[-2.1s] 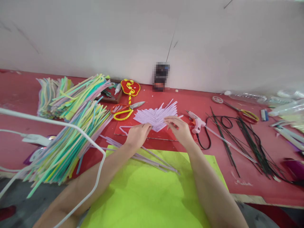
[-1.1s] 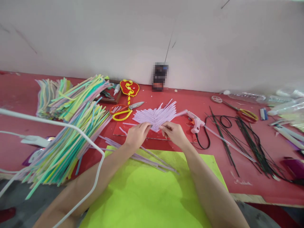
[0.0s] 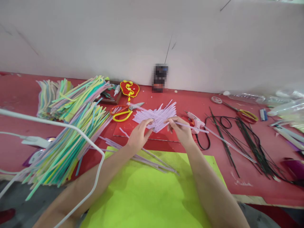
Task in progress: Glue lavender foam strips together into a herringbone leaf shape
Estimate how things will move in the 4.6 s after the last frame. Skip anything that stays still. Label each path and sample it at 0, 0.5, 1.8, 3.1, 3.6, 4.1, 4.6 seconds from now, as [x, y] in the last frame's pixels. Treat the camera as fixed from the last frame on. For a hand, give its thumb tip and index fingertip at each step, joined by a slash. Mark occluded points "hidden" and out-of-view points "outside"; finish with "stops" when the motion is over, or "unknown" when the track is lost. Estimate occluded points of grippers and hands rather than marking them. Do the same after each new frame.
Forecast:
lavender strip: [164, 121] [158, 125] [155, 123] [153, 127] [142, 118] [156, 131] [157, 133]
left hand: [152, 129]/[154, 122] [152, 124]/[150, 124] [151, 124]/[149, 124] [153, 125]/[150, 127] [142, 117]/[140, 118] [157, 129]/[153, 129] [156, 127]/[153, 132]
right hand: [170, 121]/[166, 124] [165, 124]/[163, 128] [159, 125]/[157, 127] [178, 116]/[179, 119] [161, 128]/[161, 134] [164, 125]/[161, 126] [166, 122]/[166, 126]

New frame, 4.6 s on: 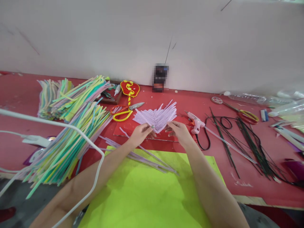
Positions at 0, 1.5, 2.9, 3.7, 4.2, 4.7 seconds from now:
left hand: [156, 127]/[153, 131] [154, 136]/[155, 126] stops
right hand: [166, 122]/[166, 126] [166, 125]/[167, 126] [159, 134]/[160, 133] [159, 133]/[159, 134] [159, 133]/[159, 130] [160, 132]/[160, 133]

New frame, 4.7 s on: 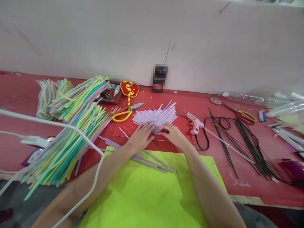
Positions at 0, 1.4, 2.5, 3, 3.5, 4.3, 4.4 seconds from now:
left hand: [154, 136]/[155, 126] [153, 134]/[154, 135] [155, 136]/[155, 139] [155, 138]/[157, 140] [151, 134]/[155, 129] [150, 131]/[151, 132] [150, 131]/[150, 131]
right hand: [159, 133]/[159, 134] [160, 134]/[156, 135] [160, 135]/[157, 139] [161, 137]/[158, 141] [160, 132]/[158, 134] stops

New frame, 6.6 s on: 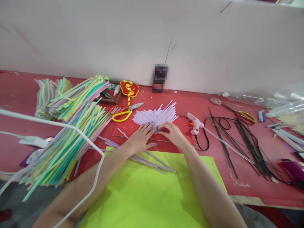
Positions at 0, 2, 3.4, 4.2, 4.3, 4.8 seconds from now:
pink hot glue gun: [195, 122] hidden [175, 125] stops
left hand: [156, 144]/[156, 129] [154, 145]/[159, 134] [152, 146]/[159, 135] [154, 133]/[155, 133] stops

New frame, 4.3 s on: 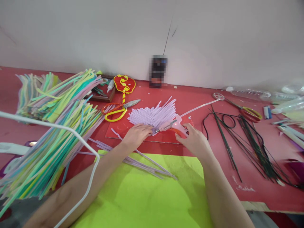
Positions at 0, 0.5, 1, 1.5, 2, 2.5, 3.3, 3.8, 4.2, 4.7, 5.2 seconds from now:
pink hot glue gun: [174, 124] [175, 124] [177, 124] [182, 123] [186, 123] [181, 123] [188, 122] [187, 122] [189, 121] [191, 120] [192, 120]
right hand: [177, 134]/[181, 127] [178, 134]/[180, 128] [180, 133]/[183, 129] [183, 133]/[186, 128] [186, 132]/[191, 129] [182, 133]/[186, 129] [187, 131]/[192, 129] [187, 130]/[192, 130] [189, 130]/[194, 130] stops

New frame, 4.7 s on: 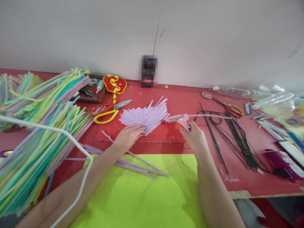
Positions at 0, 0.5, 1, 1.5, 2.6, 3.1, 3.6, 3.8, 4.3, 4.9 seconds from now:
pink hot glue gun: [181, 119] [182, 119] [185, 118] [191, 120] stops
right hand: [181, 129]/[185, 128] [182, 128]/[186, 127] [183, 127]/[188, 126] [187, 125]/[197, 125] [168, 125]/[164, 122] [155, 139]/[157, 129] [153, 140]/[154, 129] [152, 140]/[154, 129] [156, 137]/[156, 127] [156, 135]/[159, 125]

